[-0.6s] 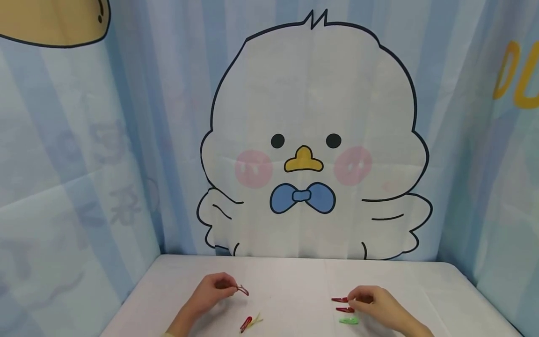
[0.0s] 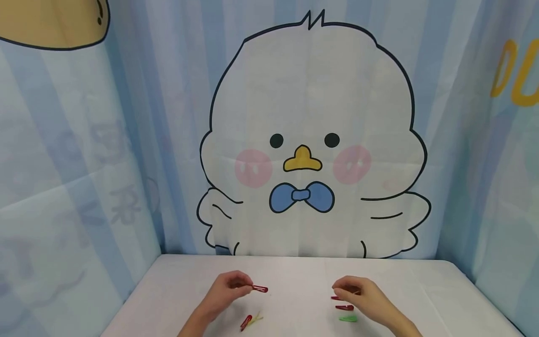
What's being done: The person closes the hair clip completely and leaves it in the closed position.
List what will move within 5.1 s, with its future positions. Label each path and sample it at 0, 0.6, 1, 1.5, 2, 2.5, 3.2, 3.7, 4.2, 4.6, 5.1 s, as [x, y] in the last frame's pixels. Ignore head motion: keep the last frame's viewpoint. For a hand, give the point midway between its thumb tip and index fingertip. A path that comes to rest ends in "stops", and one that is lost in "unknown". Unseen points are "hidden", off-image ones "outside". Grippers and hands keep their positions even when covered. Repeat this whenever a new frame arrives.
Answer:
red snap hair clip: [259, 288] [273, 290] [282, 294] [287, 298] [288, 302] stops
left hand: [255, 283] [268, 286] [275, 289] [279, 294] [283, 297] [285, 295] [286, 299] stops
right hand: [334, 287] [320, 285] [310, 286] [298, 291] [293, 297] stops

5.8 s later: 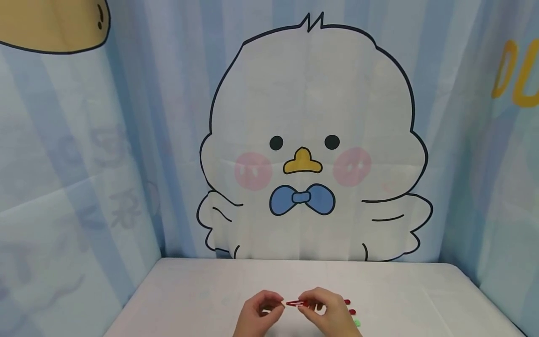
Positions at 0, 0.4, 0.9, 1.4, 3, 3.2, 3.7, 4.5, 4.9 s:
red snap hair clip: [296, 303] [304, 302] [317, 302] [335, 311] [349, 336] stops
red snap hair clip: hidden hidden [247, 327] [247, 327] [246, 327] [246, 326] [245, 324] [254, 303] [265, 299]
left hand: [284, 299] [265, 294] [251, 296] [243, 307] [245, 324] [244, 323] [242, 320] [251, 303] [261, 299]
right hand: [299, 301] [307, 300] [320, 300] [337, 310] [351, 327] [350, 325] [350, 323] [345, 314] [332, 307]

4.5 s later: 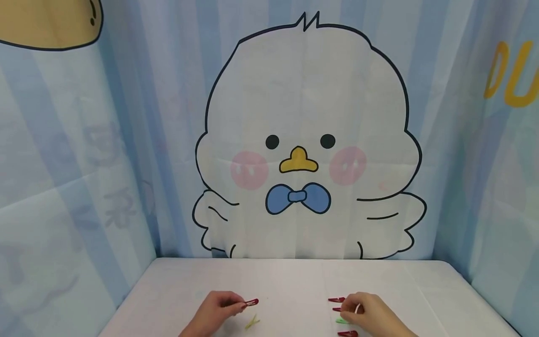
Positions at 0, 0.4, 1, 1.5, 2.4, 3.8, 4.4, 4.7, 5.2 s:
red snap hair clip: [250, 302] [262, 298] [276, 295] [283, 294] [285, 298] [287, 299] [285, 298] [289, 298] [307, 300]
left hand: [247, 302] [257, 297] [271, 294] [278, 293] [281, 296] [279, 296] [279, 296] [272, 295] [253, 297]
right hand: [341, 312] [328, 305] [305, 297] [293, 290] [290, 293] [287, 298] [287, 297] [291, 296] [309, 299]

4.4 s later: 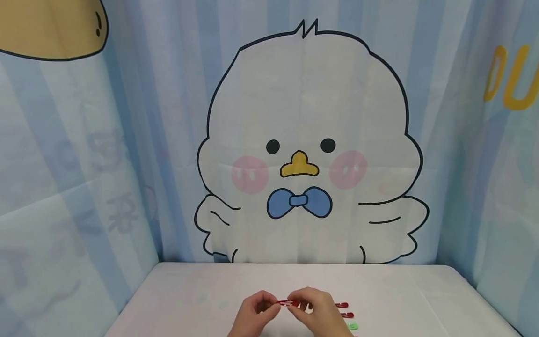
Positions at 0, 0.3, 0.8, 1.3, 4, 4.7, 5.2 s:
red snap hair clip: [286, 302] [290, 302] [308, 304] [324, 313] hidden hidden hidden
yellow snap hair clip: [253, 328] [253, 328] [253, 328] [253, 328] [262, 311] [272, 304] [279, 301]
left hand: [281, 300] [273, 299] [254, 302] [252, 308] [262, 300] [268, 293] [274, 294]
right hand: [288, 301] [292, 300] [310, 303] [327, 312] [346, 328] [312, 311] [298, 301]

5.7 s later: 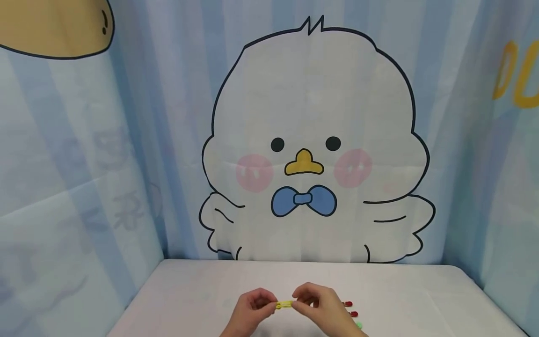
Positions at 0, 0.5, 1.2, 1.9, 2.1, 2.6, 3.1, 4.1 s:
yellow snap hair clip: [285, 304] [288, 308] [291, 308] [292, 308] [293, 308] [293, 310] [307, 297] [318, 307]
left hand: [278, 299] [284, 303] [286, 304] [286, 306] [285, 303] [285, 303] [278, 295] [267, 297]
right hand: [293, 299] [293, 302] [297, 302] [297, 303] [295, 304] [295, 308] [310, 297] [323, 306]

